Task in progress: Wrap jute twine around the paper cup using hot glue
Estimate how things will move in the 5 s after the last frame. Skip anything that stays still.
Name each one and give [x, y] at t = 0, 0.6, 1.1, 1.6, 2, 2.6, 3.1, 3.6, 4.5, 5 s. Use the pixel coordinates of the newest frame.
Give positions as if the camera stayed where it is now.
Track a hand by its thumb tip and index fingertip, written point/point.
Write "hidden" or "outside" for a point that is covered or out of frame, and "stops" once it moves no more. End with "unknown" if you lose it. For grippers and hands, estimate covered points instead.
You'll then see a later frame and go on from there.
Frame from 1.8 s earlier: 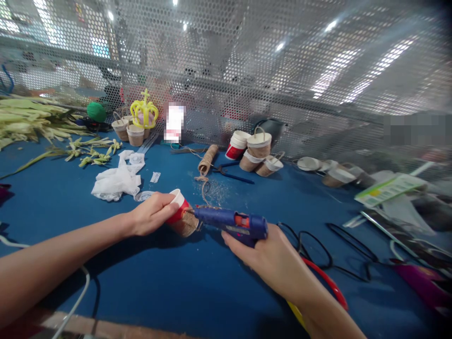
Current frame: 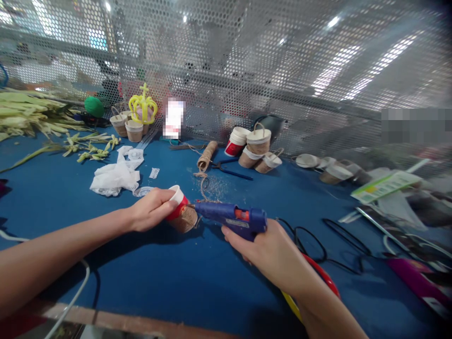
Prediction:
blue hot glue gun: [234, 218] [234, 220] [235, 221] [231, 227] [234, 222] [233, 213] [235, 215] [233, 221] [249, 183] [247, 189]
left hand: [197, 201]/[201, 212] [198, 200]/[201, 214] [198, 200]/[202, 213] [198, 200]/[205, 215] [198, 200]/[202, 215] [199, 204]/[201, 218] [197, 202]/[200, 216] [197, 201]/[203, 215] [197, 208]/[186, 221] [197, 201]/[193, 215]
right hand: [241, 229]/[254, 243] [239, 230]/[257, 245] [240, 231]/[257, 243] [241, 235]/[244, 245] [241, 232]/[255, 244] [241, 223]/[259, 241] [240, 226]/[258, 244] [239, 232]/[253, 243] [267, 187]/[273, 202] [268, 190]/[270, 197]

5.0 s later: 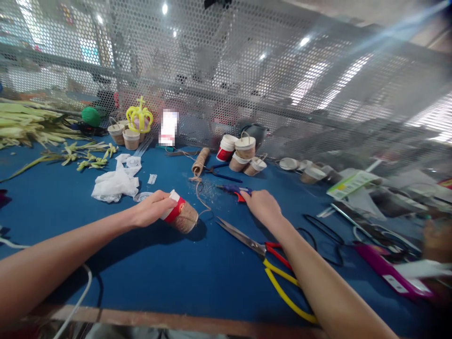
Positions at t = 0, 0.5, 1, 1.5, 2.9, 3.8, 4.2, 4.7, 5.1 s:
red paper cup wrapped in twine: [181, 213] [182, 203] [185, 218] [184, 229] [191, 228] [192, 230] [192, 229] [188, 209] [188, 205]
jute twine strand: [198, 196] [198, 196] [207, 204] [198, 195] [198, 200] [197, 199] [197, 197] [197, 192] [197, 190]
left hand: [196, 204]/[193, 217] [192, 194]/[193, 204] [198, 206]/[194, 219] [199, 211]/[195, 220] [203, 218]/[195, 231] [202, 221]/[188, 236] [201, 219]/[189, 233] [206, 217]/[210, 213] [206, 222]/[206, 214]
right hand: [259, 193]/[261, 199] [223, 197]/[212, 209] [243, 178]/[228, 182] [211, 228]/[203, 205] [216, 208]/[216, 214] [212, 211]/[213, 217] [212, 208]/[212, 213] [220, 200]/[209, 202] [218, 202]/[214, 200]

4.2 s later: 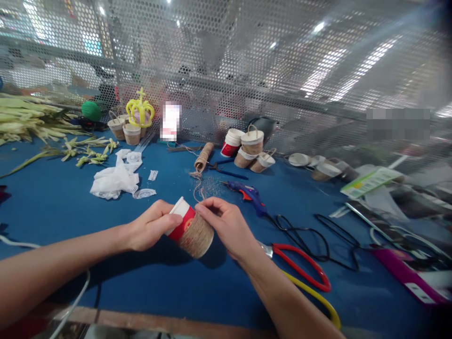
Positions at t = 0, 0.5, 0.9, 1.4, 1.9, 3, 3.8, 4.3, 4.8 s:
red paper cup wrapped in twine: [191, 229] [188, 207] [187, 204] [180, 213] [179, 213] [181, 209] [176, 208] [177, 208] hidden
blue hot glue gun: [248, 194] [248, 194] [248, 194] [248, 194] [248, 194] [246, 185] [225, 220] [222, 225] [221, 228]
jute twine strand: [197, 195] [197, 190] [197, 187] [185, 191] stops
left hand: [200, 218]/[187, 234] [206, 217]/[210, 212] [206, 221]/[207, 213] [202, 190]/[201, 205] [203, 198]/[199, 207] [201, 198]/[199, 210] [195, 196]/[198, 209] [197, 197]/[205, 206] unknown
right hand: [212, 206]/[212, 212] [221, 198]/[210, 200] [219, 201]/[216, 197] [208, 225]/[208, 202] [208, 227]/[206, 203] [265, 190]/[267, 193] [230, 228]/[240, 238] [231, 231]/[234, 235] [235, 233]/[235, 240]

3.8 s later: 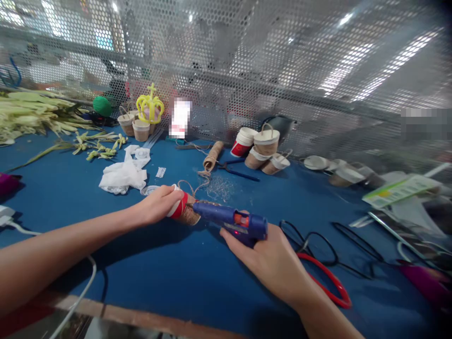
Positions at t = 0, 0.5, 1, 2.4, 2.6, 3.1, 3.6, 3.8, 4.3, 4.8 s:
blue hot glue gun: [234, 221] [231, 227] [230, 230] [235, 227] [238, 222] [240, 223] [242, 219] [239, 223] [240, 221] [239, 215]
right hand: [240, 230]/[251, 241] [241, 233]/[243, 238] [244, 236]/[245, 243] [244, 234]/[247, 241] [245, 231]/[251, 242] [244, 233]/[255, 244] [245, 231]/[261, 249] [245, 233]/[256, 246] [245, 230]/[258, 245] [246, 225]/[252, 240]

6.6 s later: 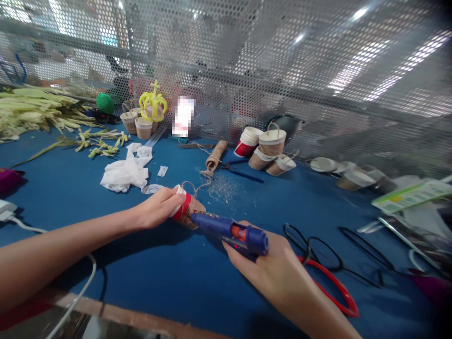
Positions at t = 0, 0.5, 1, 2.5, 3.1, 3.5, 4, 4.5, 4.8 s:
red paper cup wrapped in twine: [187, 208] [187, 207] [188, 208] [190, 212] [194, 225] [191, 221] [194, 228] stops
blue hot glue gun: [233, 233] [236, 228] [233, 232] [258, 196] stops
jute twine strand: [192, 186] [192, 186] [192, 186] [192, 186] [199, 199] [209, 201] [205, 202] stops
left hand: [206, 199]/[220, 212] [206, 198]/[218, 213] [210, 196]/[221, 215] [205, 206]/[195, 226] [212, 217]/[204, 234] [207, 205]/[205, 217] [210, 216]/[207, 229] [211, 218]/[207, 231] [211, 219]/[204, 234]
right hand: [245, 240]/[246, 246] [246, 236]/[248, 243] [246, 239]/[245, 246] [238, 189]/[230, 204] [222, 193]/[220, 196] [239, 189]/[235, 193] [232, 188]/[230, 194] [227, 192]/[224, 199] [222, 197]/[222, 204]

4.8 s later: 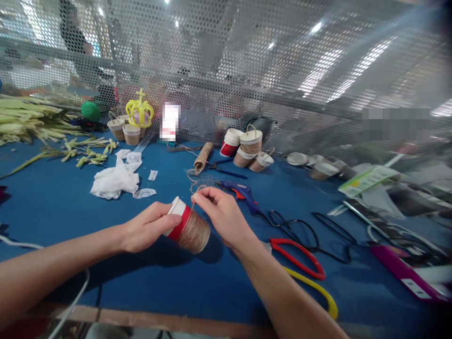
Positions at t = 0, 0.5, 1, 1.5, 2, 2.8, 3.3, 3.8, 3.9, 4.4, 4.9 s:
red paper cup wrapped in twine: [189, 227] [188, 226] [187, 225] [178, 203] [177, 202] [178, 212] [186, 234] [185, 237] [184, 232] [180, 213] [179, 218]
blue hot glue gun: [243, 192] [243, 192] [243, 192] [243, 192] [243, 192] [243, 192] [243, 192] [243, 192] [243, 192] [239, 189] [231, 189]
jute twine strand: [193, 202] [192, 201] [191, 194] [190, 181] [189, 182] [188, 189] [186, 193] [181, 198] [192, 192] [189, 182] [189, 182]
left hand: [201, 217]/[196, 232] [200, 220]/[191, 238] [199, 217]/[194, 232] [194, 202]/[204, 195] [196, 205]/[203, 195] [201, 202]/[204, 206] [209, 223]/[208, 233] [209, 220]/[204, 233] [207, 215]/[207, 228] [202, 198]/[202, 214] [196, 198]/[197, 213]
right hand: [211, 196]/[211, 203] [210, 198]/[211, 206] [208, 199]/[208, 205] [209, 195]/[205, 190] [207, 197]/[205, 191] [206, 231]/[207, 213] [216, 198]/[201, 196] [205, 187]/[195, 191] [219, 185]/[215, 185] [260, 198]/[261, 198] [241, 211]/[234, 209]

